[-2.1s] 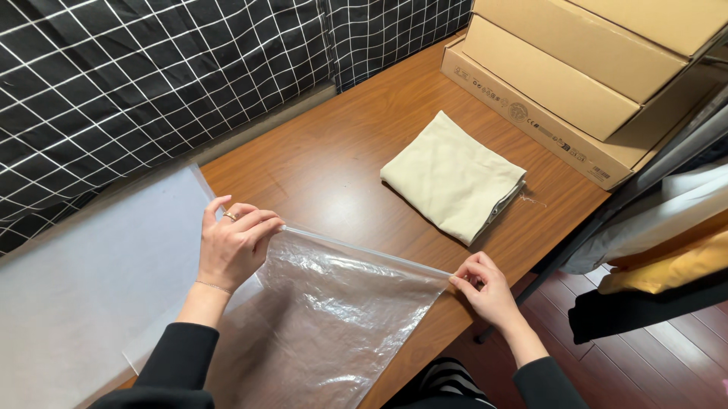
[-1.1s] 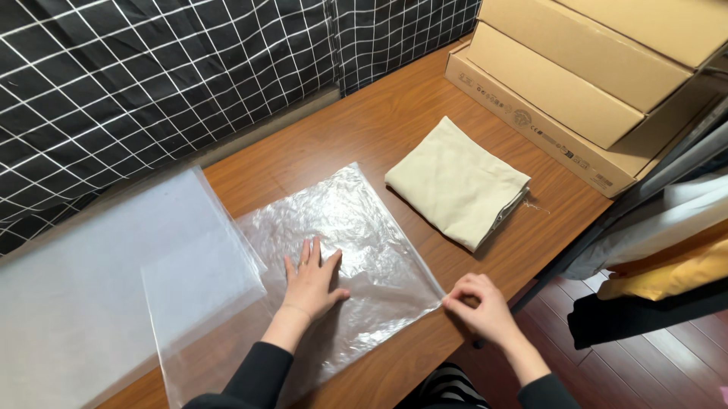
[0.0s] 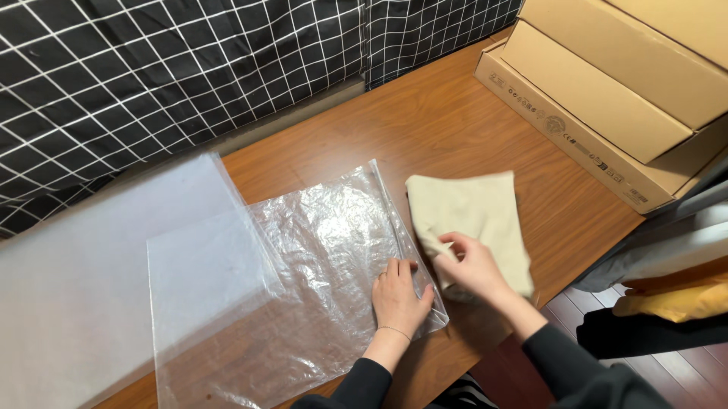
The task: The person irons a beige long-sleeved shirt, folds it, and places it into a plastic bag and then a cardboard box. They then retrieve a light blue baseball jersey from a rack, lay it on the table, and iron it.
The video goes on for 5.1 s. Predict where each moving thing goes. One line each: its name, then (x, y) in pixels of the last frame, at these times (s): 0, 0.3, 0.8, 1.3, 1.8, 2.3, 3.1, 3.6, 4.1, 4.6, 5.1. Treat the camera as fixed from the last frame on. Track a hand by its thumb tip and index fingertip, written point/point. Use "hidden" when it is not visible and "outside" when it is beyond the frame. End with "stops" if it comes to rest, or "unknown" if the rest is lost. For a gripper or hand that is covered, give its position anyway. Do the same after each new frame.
folded beige shirt: (469, 227) (464, 250) (439, 326) (444, 325) (441, 279) (420, 259) (390, 137) (381, 144) stops
clear plastic zip bag: (290, 290) (283, 290) (255, 308) (339, 230) (401, 199) (397, 192) (402, 205) (387, 199) (381, 197) (361, 205) (364, 204)
left hand: (424, 296)/(411, 270) (408, 302)/(399, 261) (377, 306)/(361, 269) (430, 281)/(439, 265) (353, 301)/(356, 278) (343, 307)/(348, 284) (362, 319)/(357, 301) (329, 301)/(319, 285) (286, 294)/(297, 288) (469, 305)/(469, 313) (458, 300)/(458, 306)
right hand: (437, 262)/(435, 244) (413, 291)/(415, 277) (426, 281)/(435, 244) (445, 266)/(440, 262) (494, 291)/(483, 270) (441, 288)/(437, 279) (414, 156)/(416, 167) (488, 286)/(477, 294) (485, 276)/(481, 280) (459, 298)/(463, 309) (460, 299)/(461, 308)

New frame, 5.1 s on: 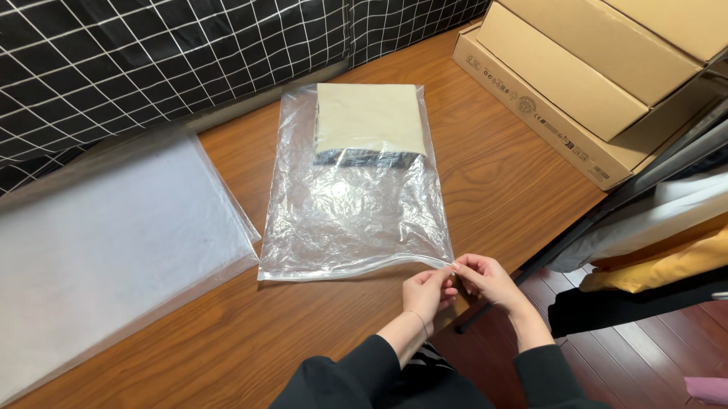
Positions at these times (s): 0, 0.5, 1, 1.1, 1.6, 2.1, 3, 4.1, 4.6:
folded beige shirt: (369, 123) (369, 123) (369, 123) (369, 123) (369, 123) (369, 123) (397, 265) (384, 260) (380, 252)
clear plastic zip bag: (356, 182) (354, 182) (362, 183) (363, 182) (368, 181) (374, 220) (390, 274) (380, 267) (379, 261)
left hand: (447, 271)/(447, 277) (445, 272)/(444, 285) (426, 267)/(430, 282) (407, 269)/(410, 283) (274, 285)/(275, 301) (268, 329)/(274, 325) (306, 289)/(312, 340) (388, 267)/(368, 229) (383, 262)/(365, 223)
right hand: (449, 269)/(450, 278) (445, 269)/(446, 285) (457, 267)/(461, 282) (459, 267)/(463, 282) (466, 264)/(486, 280) (481, 244)/(483, 230) (476, 260)/(485, 287) (385, 234)/(383, 206) (381, 233)/(381, 202)

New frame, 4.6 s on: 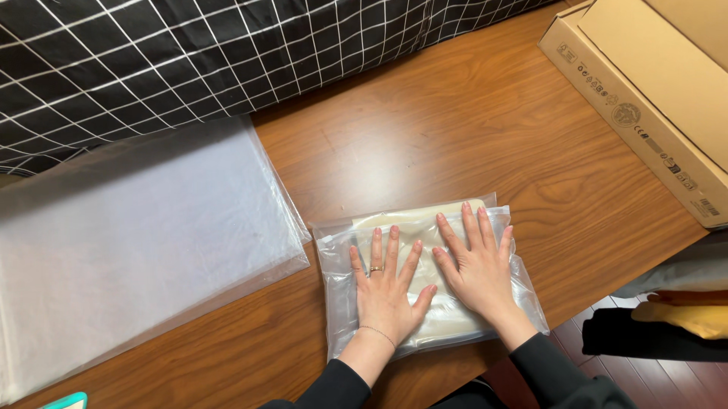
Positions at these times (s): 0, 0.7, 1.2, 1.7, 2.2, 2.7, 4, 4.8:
folded beige shirt: (428, 275) (428, 275) (428, 275) (442, 277) (334, 253) (209, 275) stops
clear plastic zip bag: (423, 278) (425, 279) (427, 280) (429, 282) (316, 261) (198, 285) (187, 306) (187, 306)
left hand: (432, 288)/(417, 243) (431, 289)/(419, 243) (427, 286)/(414, 242) (321, 296)/(309, 283) (200, 277)/(196, 272) (100, 341)/(36, 336) outside outside
right hand: (432, 255)/(435, 219) (431, 257)/(434, 220) (437, 254)/(444, 219) (518, 264)/(513, 262) (405, 229)/(409, 226) (310, 234)/(312, 223) outside outside

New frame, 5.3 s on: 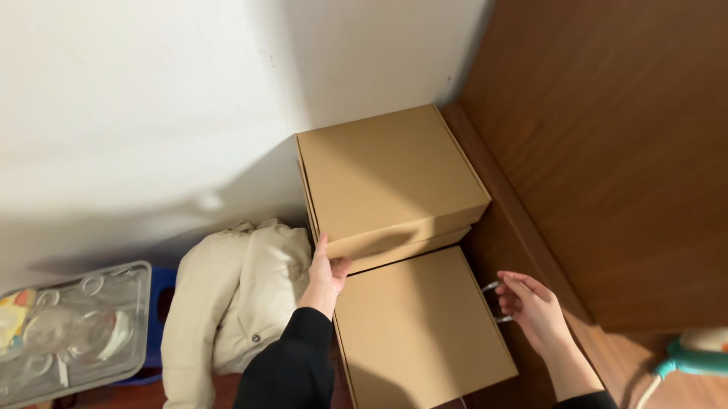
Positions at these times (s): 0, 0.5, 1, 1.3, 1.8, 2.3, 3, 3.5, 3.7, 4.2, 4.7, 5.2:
brown cardboard mailer box: (390, 180) (348, 214) (581, 405) outside outside outside outside outside outside hidden outside outside
left hand: (320, 234)/(326, 244) (263, 299)/(265, 300) outside/(329, 355) outside outside outside outside outside outside unknown
right hand: (505, 281)/(496, 278) (519, 391)/(517, 378) outside outside unknown

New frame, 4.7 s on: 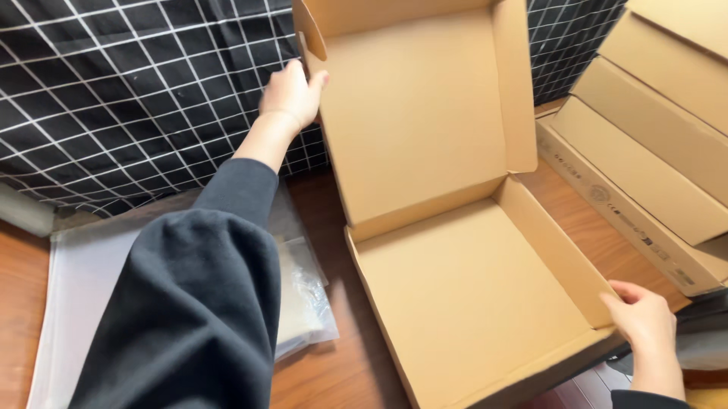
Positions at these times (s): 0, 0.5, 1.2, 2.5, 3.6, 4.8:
folded beige shirt: (293, 295) (293, 295) (229, 308) (491, 296) (459, 302) hidden
clear plastic zip bag: (301, 298) (301, 298) (214, 316) (511, 291) (484, 302) hidden
brown cardboard mailer box: (455, 239) (449, 227) (449, 227) (449, 227) (463, 219) (515, 302)
left hand: (313, 75)/(305, 84) (183, 277)/(153, 272) (158, 333)/(157, 336) (410, 288)/(379, 262) (344, 229)/(346, 231) (300, 233)/(349, 242)
right hand: (599, 297)/(601, 287) (331, 295)/(334, 283) (287, 275)/(290, 278) (583, 253)/(581, 255) (564, 220)/(570, 212) outside/(701, 340)

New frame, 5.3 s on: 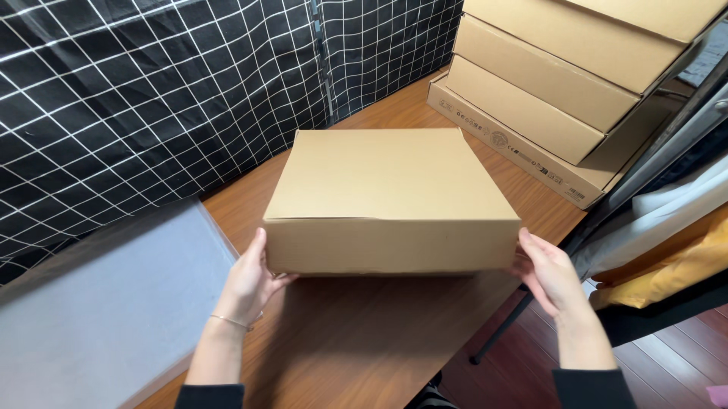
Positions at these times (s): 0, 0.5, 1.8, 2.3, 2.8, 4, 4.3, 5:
brown cardboard mailer box: (389, 199) (384, 204) (413, 203) (411, 189) (397, 169) (392, 242) (400, 254) outside
left hand: (256, 228)/(278, 234) (269, 258)/(290, 273) (223, 235)/(264, 224) (187, 209)/(177, 265) (184, 183)/(183, 129) (246, 272)/(283, 267) (275, 332)/(278, 299) outside
right hand: (519, 233)/(507, 235) (500, 237)/(495, 250) (607, 202)/(578, 163) (630, 176)/(603, 154) (624, 150)/(570, 105) (502, 256)/(482, 262) (513, 269)/(497, 269) (468, 371)/(438, 362)

